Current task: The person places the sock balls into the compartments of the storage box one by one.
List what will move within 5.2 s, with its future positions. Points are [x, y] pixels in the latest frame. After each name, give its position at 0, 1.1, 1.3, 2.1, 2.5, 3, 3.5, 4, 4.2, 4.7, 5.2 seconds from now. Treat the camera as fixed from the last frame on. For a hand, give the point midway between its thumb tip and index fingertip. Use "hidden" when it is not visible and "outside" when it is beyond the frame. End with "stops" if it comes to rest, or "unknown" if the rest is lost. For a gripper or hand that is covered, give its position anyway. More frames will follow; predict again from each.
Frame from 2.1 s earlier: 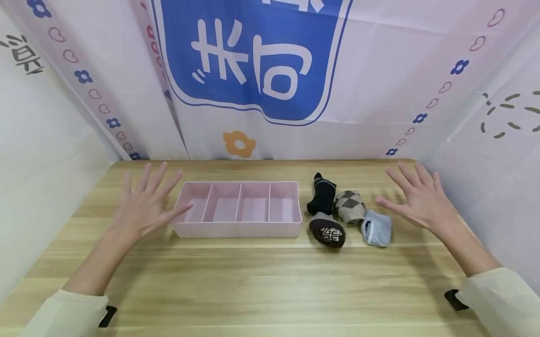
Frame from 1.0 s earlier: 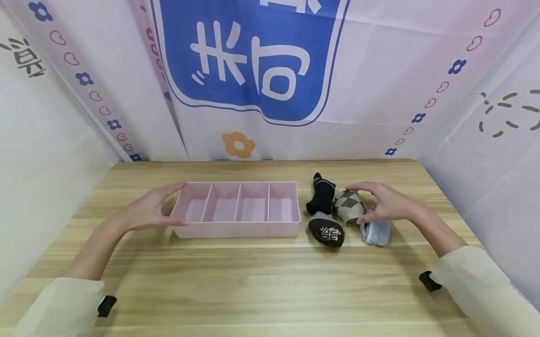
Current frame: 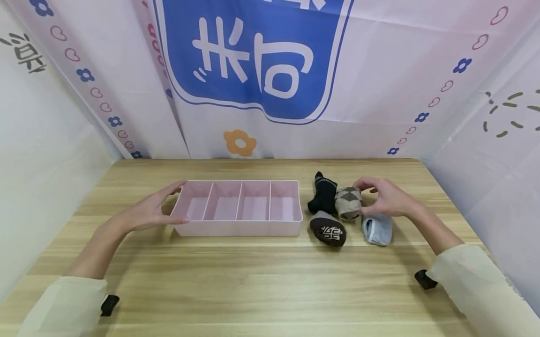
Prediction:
beige argyle sock ball: [348, 203] [349, 185] [343, 184] [315, 183] [302, 183] [282, 186] [268, 189] [251, 190] [246, 190] [232, 190] [219, 193]
right hand: [346, 201] [350, 184] [344, 182] [317, 181] [304, 180] [285, 183] [269, 187] [251, 187] [246, 188] [231, 188] [219, 189]

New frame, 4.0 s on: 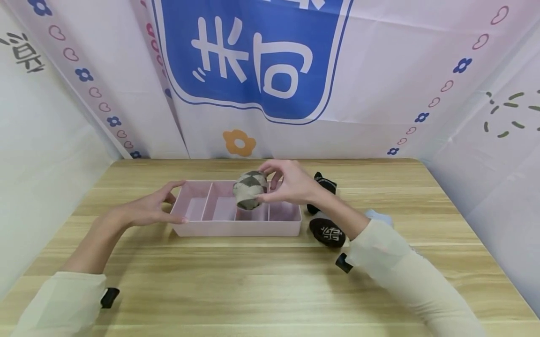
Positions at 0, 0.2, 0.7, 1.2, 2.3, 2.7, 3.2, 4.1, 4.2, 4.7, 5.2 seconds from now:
beige argyle sock ball: [250, 190] [245, 190] [230, 191] [218, 194] [198, 194] [194, 195] [191, 198] [189, 201] [189, 200] [191, 204] [192, 205]
right hand: [250, 188] [245, 189] [230, 188] [217, 190] [198, 191] [194, 192] [191, 193] [187, 200] stops

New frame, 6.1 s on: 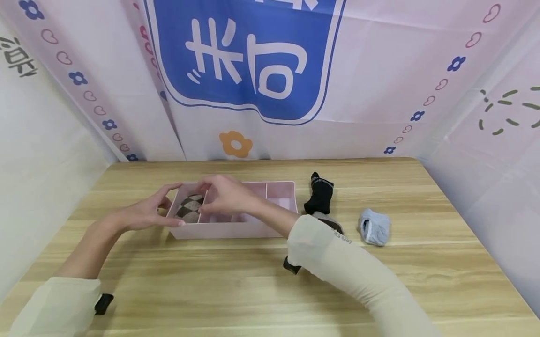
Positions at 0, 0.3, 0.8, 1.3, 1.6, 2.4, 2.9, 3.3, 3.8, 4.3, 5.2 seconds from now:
right hand: [192, 200] [197, 197] [233, 186] [270, 175] [288, 176] [329, 185] [343, 198] [353, 208] [364, 217] [363, 226] [361, 226]

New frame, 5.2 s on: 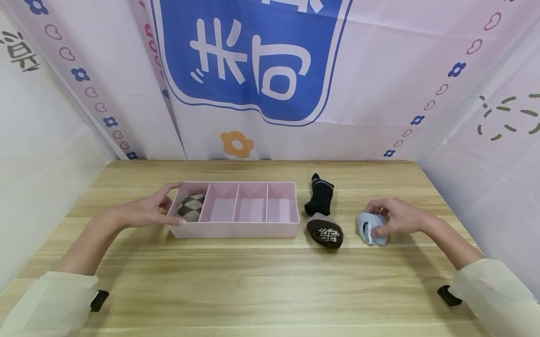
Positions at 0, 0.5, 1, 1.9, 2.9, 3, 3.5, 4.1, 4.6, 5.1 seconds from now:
light blue sock ball: [372, 228] [370, 227] [369, 220] [367, 212] [352, 201] [351, 200] [342, 197] [335, 194] [324, 193] [310, 192]
right hand: [361, 227] [360, 224] [358, 218] [357, 210] [344, 199] [342, 197] [334, 195] [327, 192] [316, 191] [303, 190]

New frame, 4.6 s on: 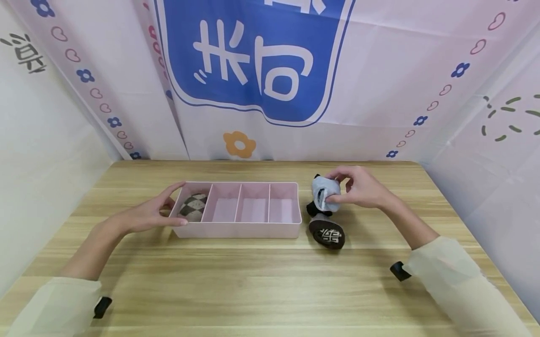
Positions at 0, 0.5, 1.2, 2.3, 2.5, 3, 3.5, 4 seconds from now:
light blue sock ball: [326, 194] [313, 193] [293, 191] [272, 190] [269, 190] [263, 190] [253, 193] [243, 193]
right hand: [318, 191] [305, 190] [286, 189] [265, 188] [261, 189] [255, 189] [246, 190] [236, 191]

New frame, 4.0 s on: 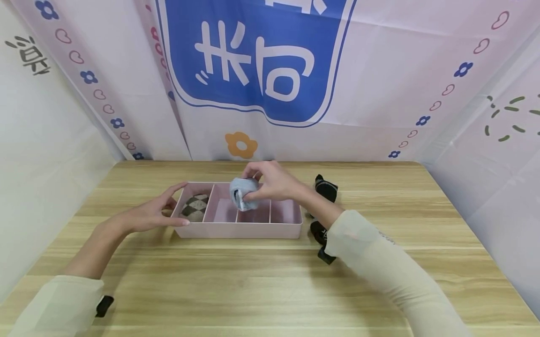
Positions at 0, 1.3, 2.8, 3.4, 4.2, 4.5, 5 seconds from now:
light blue sock ball: [245, 194] [224, 200] [225, 211] stops
right hand: [237, 191] [216, 196] [219, 205] [245, 195] [282, 185] [301, 184] [319, 189]

